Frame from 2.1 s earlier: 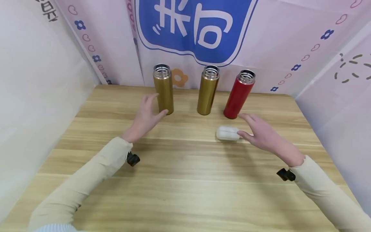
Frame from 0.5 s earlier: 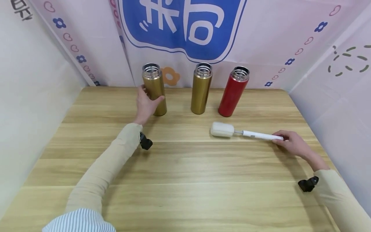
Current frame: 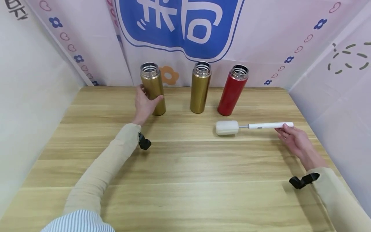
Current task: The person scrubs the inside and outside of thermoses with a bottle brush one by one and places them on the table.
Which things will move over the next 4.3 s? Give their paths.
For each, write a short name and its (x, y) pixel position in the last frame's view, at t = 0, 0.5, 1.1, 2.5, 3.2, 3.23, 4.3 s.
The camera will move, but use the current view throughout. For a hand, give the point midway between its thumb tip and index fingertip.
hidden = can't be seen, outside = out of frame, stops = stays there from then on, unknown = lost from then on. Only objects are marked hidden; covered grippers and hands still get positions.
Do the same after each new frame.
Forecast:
gold thermos: (153, 90) (153, 89) (153, 89) (173, 126) (177, 128) (177, 128) (193, 127)
white sponge bottle brush: (254, 137) (262, 142) (256, 144) (257, 106) (244, 112) (243, 112) (227, 117)
left hand: (149, 90) (150, 90) (150, 89) (172, 128) (177, 129) (177, 128) (192, 128)

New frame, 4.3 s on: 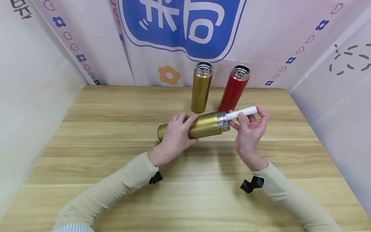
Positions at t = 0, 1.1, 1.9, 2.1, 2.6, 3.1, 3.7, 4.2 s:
gold thermos: (194, 127) (182, 126) (187, 129) (190, 126) (192, 128) (180, 128) (183, 128) (192, 126)
white sponge bottle brush: (228, 117) (247, 111) (223, 121) (225, 118) (226, 116) (240, 112) (240, 113) (228, 115)
left hand: (193, 128) (182, 127) (187, 130) (191, 129) (193, 129) (181, 131) (183, 131) (193, 128)
right hand: (243, 109) (287, 98) (259, 107) (247, 107) (240, 106) (275, 98) (276, 101) (246, 104)

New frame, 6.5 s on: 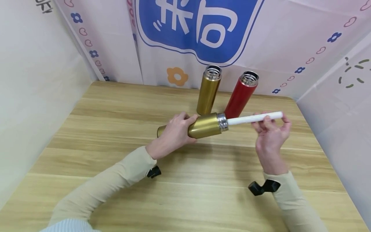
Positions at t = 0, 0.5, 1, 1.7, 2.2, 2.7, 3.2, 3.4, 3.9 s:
white sponge bottle brush: (231, 122) (233, 122) (247, 120) (248, 120) (240, 119) (234, 123) (242, 123) (251, 122) (251, 121)
right hand: (267, 113) (253, 114) (282, 113) (284, 112) (275, 113) (249, 115) (279, 114) (288, 113) (287, 113)

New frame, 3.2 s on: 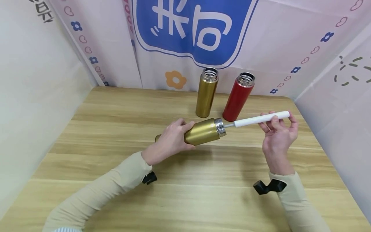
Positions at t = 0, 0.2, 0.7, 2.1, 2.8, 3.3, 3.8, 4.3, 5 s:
gold thermos: (191, 135) (190, 134) (189, 133) (189, 133) (187, 132) (187, 131) (185, 129) (195, 131) (188, 130)
white sponge bottle brush: (240, 123) (249, 121) (249, 121) (234, 124) (254, 118) (250, 119) (240, 118) (229, 122) (232, 121)
right hand: (276, 113) (284, 112) (283, 111) (268, 113) (291, 109) (285, 111) (275, 112) (255, 113) (266, 111)

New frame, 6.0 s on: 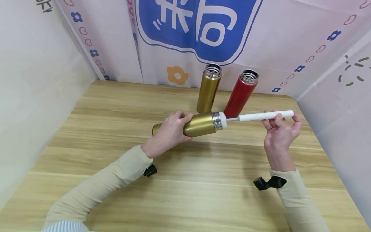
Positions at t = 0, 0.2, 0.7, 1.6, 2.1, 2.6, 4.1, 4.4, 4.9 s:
gold thermos: (187, 126) (188, 126) (199, 127) (187, 127) (186, 125) (201, 129) (173, 125) (177, 127) (178, 126)
white sponge bottle brush: (244, 118) (239, 118) (234, 120) (251, 117) (244, 116) (237, 119) (275, 114) (254, 117) (252, 109)
left hand: (188, 128) (189, 128) (200, 129) (187, 128) (186, 127) (200, 129) (174, 127) (179, 128) (179, 128)
right hand: (280, 112) (275, 112) (249, 113) (287, 110) (280, 111) (252, 113) (309, 113) (292, 105) (291, 102)

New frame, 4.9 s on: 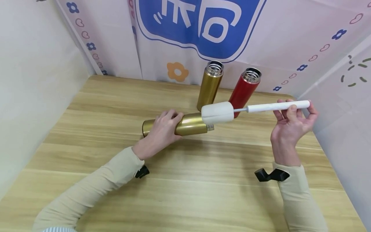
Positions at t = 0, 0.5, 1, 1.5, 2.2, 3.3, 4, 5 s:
gold thermos: (178, 125) (180, 125) (181, 126) (182, 126) (181, 123) (178, 120) (188, 120) (193, 120)
white sponge bottle brush: (254, 108) (257, 106) (259, 105) (259, 105) (260, 109) (259, 117) (251, 111) (233, 121)
left hand: (179, 127) (181, 127) (182, 128) (182, 128) (181, 125) (177, 120) (185, 120) (187, 116)
right hand: (295, 102) (297, 101) (299, 102) (299, 102) (297, 104) (296, 106) (276, 112) (257, 122)

